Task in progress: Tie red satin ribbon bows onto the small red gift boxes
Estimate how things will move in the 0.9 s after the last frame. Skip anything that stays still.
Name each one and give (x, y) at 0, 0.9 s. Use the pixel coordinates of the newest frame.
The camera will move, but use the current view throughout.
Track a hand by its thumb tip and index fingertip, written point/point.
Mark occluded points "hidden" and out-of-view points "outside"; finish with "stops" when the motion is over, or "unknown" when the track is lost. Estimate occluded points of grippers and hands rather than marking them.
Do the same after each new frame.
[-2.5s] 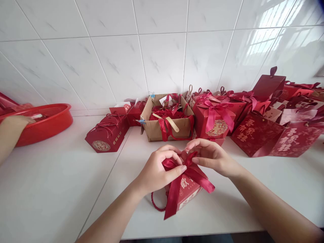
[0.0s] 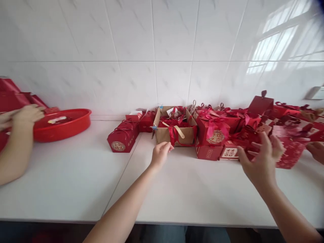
red tapered gift box with rope handles: (123, 137) (134, 145)
left hand: (170, 143)/(172, 150) (136, 149)/(114, 139)
right hand: (232, 149)/(255, 133) (183, 155)/(179, 151)

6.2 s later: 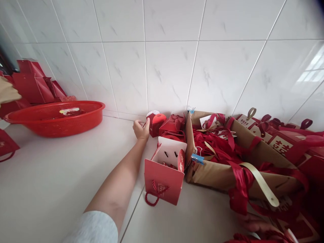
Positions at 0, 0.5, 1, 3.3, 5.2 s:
red arched gift box with gold emblem: (156, 123) (145, 125) (76, 206) hidden hidden
left hand: (149, 120)/(143, 121) (153, 130)/(135, 124) (84, 214)/(63, 193) unknown

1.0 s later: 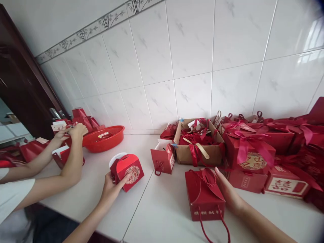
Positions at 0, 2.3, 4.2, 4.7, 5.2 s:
red arched gift box with gold emblem: (127, 171) (177, 177) stops
long red satin ribbon: hidden hidden (267, 183) (271, 184) (239, 188)
left hand: (130, 174)/(120, 169) (198, 128)/(195, 138) unknown

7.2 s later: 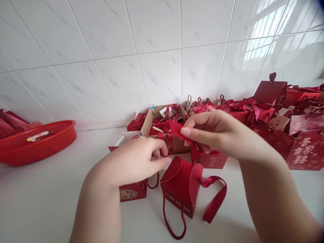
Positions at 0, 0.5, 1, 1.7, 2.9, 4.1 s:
red tapered gift box with rope handles: (181, 187) (181, 186) (180, 187) (179, 189) (178, 189) (166, 189)
long red satin ribbon: (201, 179) (196, 171) (198, 180) (198, 180) (174, 170) (153, 177)
left hand: (170, 159)/(165, 162) (168, 165)/(154, 176) (163, 165)/(153, 174) (164, 168)/(154, 181) (126, 108)/(127, 112) (116, 122)/(113, 100)
right hand: (181, 135)/(189, 148) (201, 120)/(203, 133) (171, 159)/(179, 164) (170, 160)/(171, 156) (201, 177)/(195, 170) (191, 171)/(187, 167)

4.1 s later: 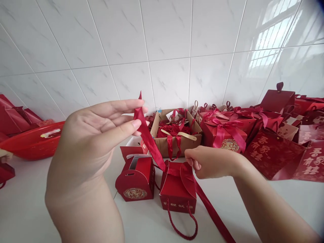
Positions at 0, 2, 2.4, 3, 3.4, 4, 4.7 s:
left hand: (142, 122)/(142, 103) (148, 122)/(141, 128) (158, 121)/(158, 113) (166, 119)/(166, 112) (164, 120)/(164, 114) (158, 118)/(158, 111) (169, 120)/(174, 111)
right hand: (201, 173)/(197, 169) (223, 137)/(225, 139) (219, 118)/(204, 116) (214, 111)/(216, 107) (217, 109)/(227, 107) (214, 115)/(212, 104) (209, 117)/(209, 102)

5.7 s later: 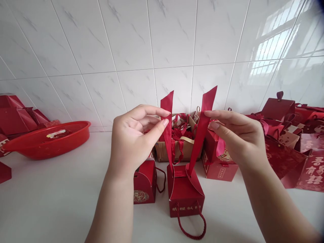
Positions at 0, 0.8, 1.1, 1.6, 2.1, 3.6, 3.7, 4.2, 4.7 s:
long red satin ribbon: (180, 171) (187, 171) (187, 171) (186, 173) (186, 173) (186, 173) (186, 173) (186, 174) (187, 171)
left hand: (168, 120)/(170, 117) (173, 119)/(174, 116) (174, 119)/(173, 117) (170, 120)/(164, 108) (162, 120)/(167, 130) (174, 119)/(178, 114) (174, 119)/(177, 114) (174, 120)/(177, 113) (173, 119)/(176, 111)
right hand: (212, 124)/(208, 114) (217, 119)/(218, 106) (217, 119)/(219, 108) (217, 120)/(219, 109) (215, 120)/(217, 110) (223, 120)/(222, 105) (223, 121)/(222, 105) (219, 122)/(218, 108) (225, 115)/(224, 101)

